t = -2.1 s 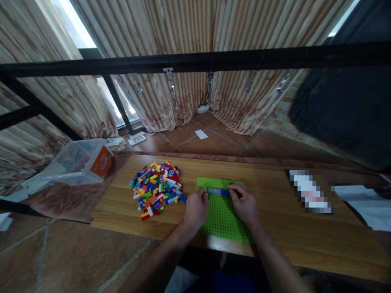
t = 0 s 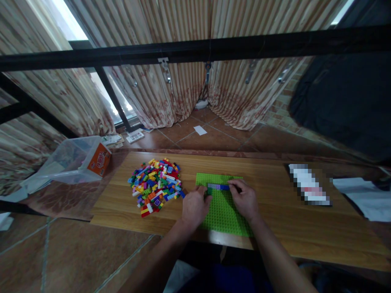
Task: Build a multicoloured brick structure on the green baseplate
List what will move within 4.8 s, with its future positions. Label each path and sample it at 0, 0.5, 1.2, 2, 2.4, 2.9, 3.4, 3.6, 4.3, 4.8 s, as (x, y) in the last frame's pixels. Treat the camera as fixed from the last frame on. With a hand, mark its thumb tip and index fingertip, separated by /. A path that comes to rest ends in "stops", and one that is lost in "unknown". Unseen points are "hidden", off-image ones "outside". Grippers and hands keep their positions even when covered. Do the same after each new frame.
left hand: (208, 198)/(207, 194) (206, 199)/(207, 191) (204, 190)/(206, 194) stops
right hand: (231, 186)/(227, 184) (230, 187)/(225, 184) (215, 190)/(212, 193) (215, 190)/(212, 194) (215, 191)/(212, 194) (216, 191)/(212, 194) (216, 191)/(212, 195) (215, 191)/(212, 194) (216, 195)/(213, 198) (216, 196)/(213, 199)

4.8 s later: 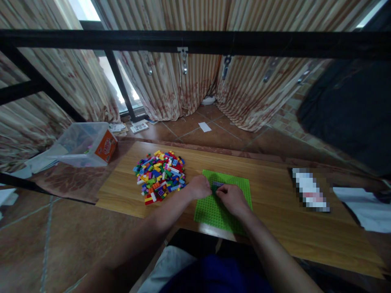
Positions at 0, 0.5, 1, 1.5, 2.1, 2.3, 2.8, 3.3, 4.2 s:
left hand: (207, 193)/(209, 198) (209, 193)/(209, 197) (210, 188)/(210, 193) (208, 188)/(210, 195) (208, 189)/(209, 182) (220, 203)/(218, 183) (223, 205)/(217, 183) (224, 205)/(221, 182) (229, 208)/(224, 183)
right hand: (218, 192)/(215, 194) (218, 189)/(215, 193) (219, 186)/(216, 192) (218, 186)/(216, 194) (242, 190)/(237, 194) (249, 198)/(244, 198) (244, 196)/(240, 194) (235, 188)/(233, 181) (229, 186)/(229, 181)

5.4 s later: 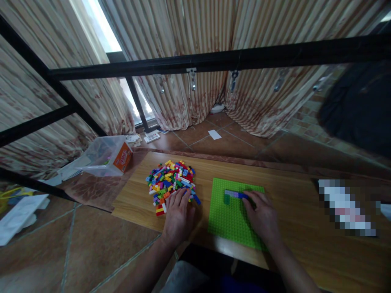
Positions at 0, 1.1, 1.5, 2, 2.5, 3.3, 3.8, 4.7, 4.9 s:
blue brick: (197, 199) (228, 208) stops
left hand: (191, 207)/(192, 192) (227, 213)/(228, 201) (224, 215)/(225, 197) (223, 214)/(224, 206) (224, 213)/(224, 213) (222, 211)/(225, 213) (223, 212)/(224, 214) (221, 203)/(223, 208) (221, 203)/(223, 207)
right hand: (244, 199)/(243, 193) (245, 198)/(243, 192) (249, 198)/(246, 191) (235, 211)/(231, 209) (234, 208)/(230, 209) (232, 206)/(230, 211) (231, 206)/(229, 210) stops

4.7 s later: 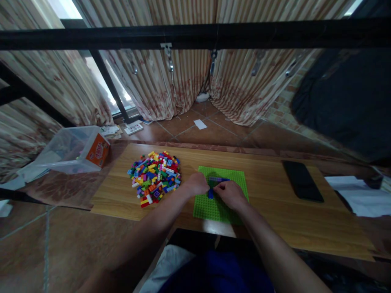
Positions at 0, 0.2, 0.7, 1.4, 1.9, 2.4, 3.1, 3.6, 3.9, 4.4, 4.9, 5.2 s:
left hand: (205, 189)/(206, 194) (205, 189)/(207, 192) (205, 189)/(206, 193) (206, 199)/(208, 204) (206, 198)/(208, 200) (206, 199)/(207, 204) (184, 214)/(186, 218) (163, 209)/(167, 212) (140, 198)/(143, 194) (136, 187)/(137, 181) (139, 186)/(139, 184) (135, 187)/(133, 187)
right hand: (215, 188)/(214, 193) (215, 188)/(213, 193) (215, 188)/(214, 194) (217, 197)/(214, 200) (217, 197)/(213, 200) (219, 192)/(216, 195) (197, 209)/(206, 187) (203, 196)/(212, 176) (204, 197)/(213, 177) (207, 197)/(214, 181) stops

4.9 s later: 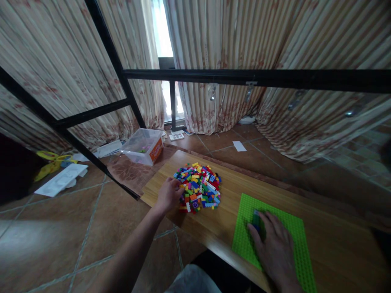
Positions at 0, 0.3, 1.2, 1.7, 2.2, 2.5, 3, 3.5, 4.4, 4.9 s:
yellow brick: (182, 187) (181, 188) (261, 268) (280, 255) (271, 224) (266, 219) stops
left hand: (182, 189)/(181, 187) (181, 189)/(178, 189) (257, 261)/(249, 272) (258, 247)/(251, 258) (252, 229)/(251, 230) (252, 216)/(254, 213) (261, 213)/(262, 208) (262, 215)/(263, 213) (254, 211)/(257, 207) (263, 236)/(264, 219)
right hand: (250, 228)/(259, 213) (250, 227)/(259, 213) (261, 274)/(256, 258) (287, 264)/(283, 254) (277, 230)/(272, 223) (273, 225)/(269, 214) (275, 219)/(284, 214) (273, 218)/(278, 215) (301, 232)/(293, 222) (276, 236)/(268, 221)

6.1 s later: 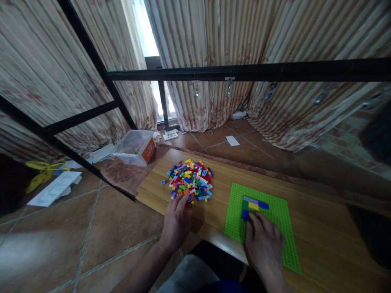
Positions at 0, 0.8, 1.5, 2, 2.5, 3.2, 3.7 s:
small dark green brick: hidden hidden hidden hidden hidden (198, 183) (253, 217)
left hand: (189, 211)/(190, 196) (184, 203)/(182, 190) (171, 183)/(169, 175) (195, 184)/(201, 181) (197, 180)/(201, 179) (205, 182)/(207, 183) (246, 218)/(253, 217)

